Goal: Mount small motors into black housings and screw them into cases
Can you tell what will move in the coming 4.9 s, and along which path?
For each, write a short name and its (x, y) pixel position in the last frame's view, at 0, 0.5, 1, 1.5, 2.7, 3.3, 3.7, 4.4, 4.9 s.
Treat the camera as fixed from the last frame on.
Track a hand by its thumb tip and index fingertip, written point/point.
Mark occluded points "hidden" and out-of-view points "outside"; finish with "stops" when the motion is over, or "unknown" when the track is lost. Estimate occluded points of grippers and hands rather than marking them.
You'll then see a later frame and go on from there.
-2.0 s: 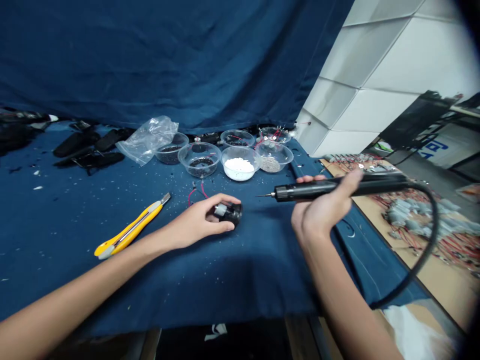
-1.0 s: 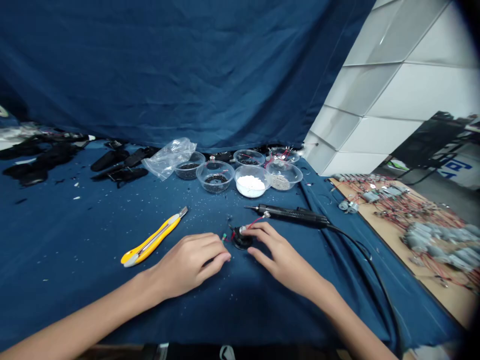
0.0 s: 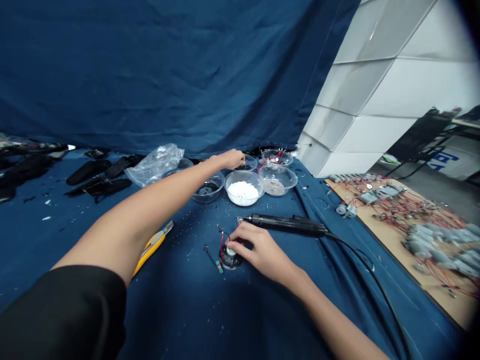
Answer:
left hand: (243, 166)/(244, 166) (238, 173)/(240, 173) (240, 167)/(240, 167) (214, 158)/(218, 165) (214, 245)/(216, 242) (228, 262)/(230, 256) (233, 271)/(237, 269) (228, 268)/(233, 267) (229, 266)/(234, 266)
right hand: (229, 245)/(227, 248) (233, 256)/(224, 250) (229, 257)/(232, 249) (232, 255)/(233, 222) (243, 232)/(241, 227) (245, 235)/(246, 227) stops

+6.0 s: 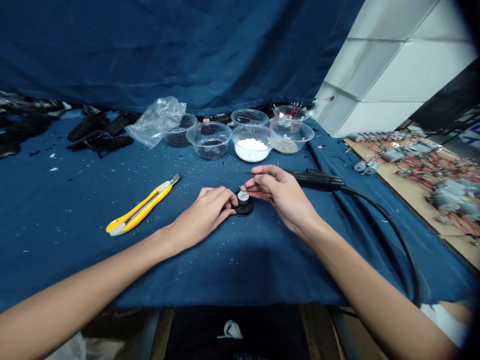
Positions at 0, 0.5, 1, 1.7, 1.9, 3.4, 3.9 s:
left hand: (235, 211)/(235, 207) (240, 211)/(237, 200) (244, 195)/(250, 191) (248, 207)/(244, 187) (244, 207)/(252, 201) (240, 214)/(246, 213) (239, 209)/(242, 210)
right hand: (256, 177)/(255, 171) (261, 177)/(255, 169) (268, 184)/(257, 169) (249, 199)/(247, 196) (251, 202)/(250, 200) (288, 176)/(281, 190) (291, 169)/(284, 185)

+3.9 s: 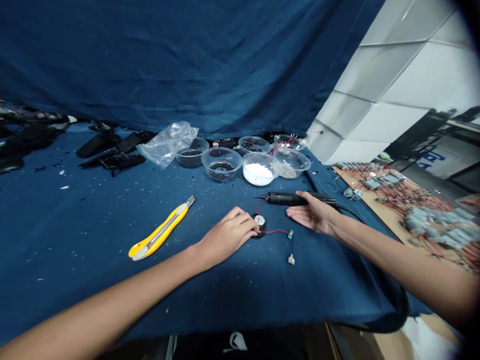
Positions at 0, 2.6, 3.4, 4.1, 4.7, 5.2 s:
black electric screwdriver: (299, 200) (356, 178) (336, 188) (315, 194) (305, 198) (307, 198)
left hand: (258, 233)/(258, 233) (308, 160)/(305, 159) (275, 208)/(273, 211) (274, 216)/(275, 215) (271, 212)/(266, 218) (266, 211)/(268, 211)
right hand: (295, 195)/(289, 208) (351, 166)/(354, 172) (334, 174)/(338, 179) (314, 180)/(317, 184) (304, 185)/(308, 189) (305, 186)/(309, 190)

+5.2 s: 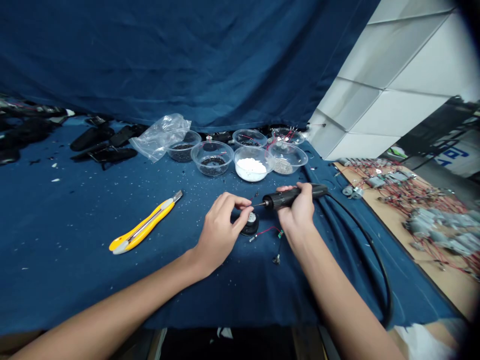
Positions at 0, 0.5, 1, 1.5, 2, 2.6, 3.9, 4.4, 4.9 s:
black electric screwdriver: (295, 196) (297, 196) (299, 197) (304, 198) (305, 196) (314, 195) (318, 187) hidden hidden
left hand: (248, 209)/(249, 209) (247, 210)/(250, 210) (250, 209)/(252, 209) (257, 247)/(254, 234) (245, 231)/(249, 229) (247, 227)/(250, 226) stops
right hand: (296, 183)/(300, 187) (299, 183)/(302, 187) (299, 184)/(303, 189) (304, 184)/(309, 190) (306, 183)/(309, 189) (316, 181)/(317, 186) (305, 176)/(311, 181) unknown

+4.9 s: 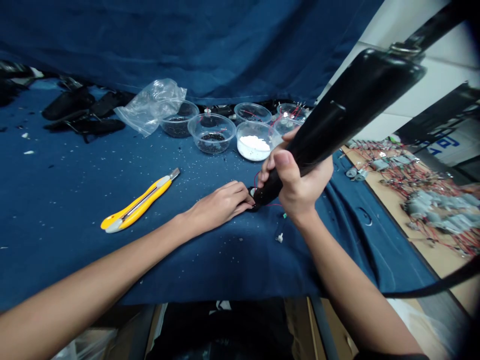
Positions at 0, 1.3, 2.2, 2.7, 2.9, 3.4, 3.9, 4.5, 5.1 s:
small wired motor in round black housing: (253, 196) (251, 195) (254, 198) (247, 201) (246, 202) (244, 202) (246, 201) (246, 201) (218, 188)
black oval plastic case: hidden (75, 116) (102, 122) (143, 161) (204, 218) (218, 205) (230, 198) (234, 207) (242, 210)
left hand: (253, 207)/(252, 206) (230, 181)/(230, 182) (114, 132)/(109, 126) (138, 162)/(129, 157) (197, 203)/(194, 201) (222, 222)/(226, 203) (234, 219)/(236, 205) (236, 204)/(250, 196) (227, 194)/(214, 185)

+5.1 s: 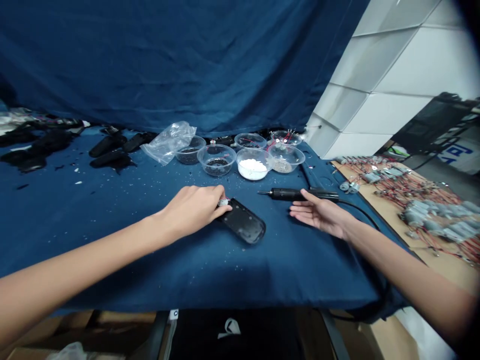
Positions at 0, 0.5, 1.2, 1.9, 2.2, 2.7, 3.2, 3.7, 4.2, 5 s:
black electric screwdriver: (303, 195) (307, 191) (308, 181) (312, 184) (313, 184) (339, 173) (315, 179) (324, 178) (320, 179) (292, 187)
small wired motor in round black housing: (223, 204) (226, 216) (227, 219) (230, 214) (226, 214) (229, 215) (227, 215) (227, 215) (227, 215) hidden
left hand: (230, 208)/(219, 202) (238, 231)/(234, 199) (234, 233)/(229, 207) (230, 231)/(229, 203) (232, 231)/(229, 197) (239, 238)/(234, 209) (220, 161)/(218, 161) (193, 158)/(191, 158) (192, 149)/(193, 149) (246, 194)/(245, 196)
right hand: (300, 192)/(294, 201) (304, 187)/(299, 193) (306, 175)/(299, 177) (310, 177)/(305, 180) (312, 177)/(306, 180) (339, 163)/(334, 164) (325, 167)/(316, 170) (332, 167)/(324, 169) (329, 166)/(321, 172) (300, 176)/(293, 179)

